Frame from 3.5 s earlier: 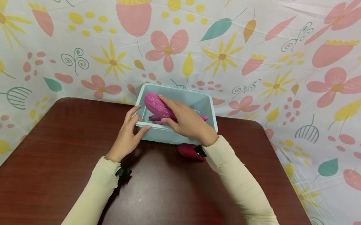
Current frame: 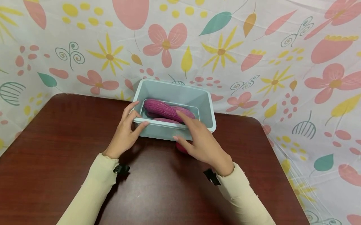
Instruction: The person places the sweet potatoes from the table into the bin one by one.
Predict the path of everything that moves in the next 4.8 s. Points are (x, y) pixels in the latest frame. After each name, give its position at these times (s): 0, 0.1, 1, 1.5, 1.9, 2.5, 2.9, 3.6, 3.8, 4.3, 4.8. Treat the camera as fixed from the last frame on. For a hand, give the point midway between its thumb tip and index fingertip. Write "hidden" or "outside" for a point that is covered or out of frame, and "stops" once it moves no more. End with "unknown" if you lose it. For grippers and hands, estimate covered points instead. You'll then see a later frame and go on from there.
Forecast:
small dark red sweet potato: (191, 149) (191, 149) (191, 149) (191, 149) (190, 150) (194, 167) (194, 167) (195, 166) (194, 165) (193, 162) (197, 156)
right hand: (181, 126) (182, 128) (187, 145) (187, 146) (188, 148) (187, 158) (187, 160) (187, 156) (187, 156) (185, 153) (188, 146)

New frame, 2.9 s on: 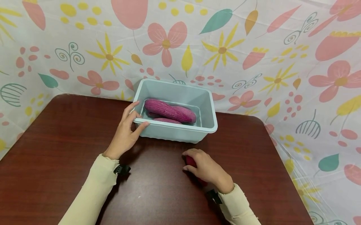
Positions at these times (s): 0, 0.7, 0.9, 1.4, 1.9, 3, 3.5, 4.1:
small dark red sweet potato: (195, 168) (196, 167) (195, 166) (194, 163) (197, 156) (201, 136) (200, 121) (199, 109)
right hand: (188, 161) (188, 157) (188, 156) (186, 153) (189, 146) (191, 125) (192, 110) (194, 98)

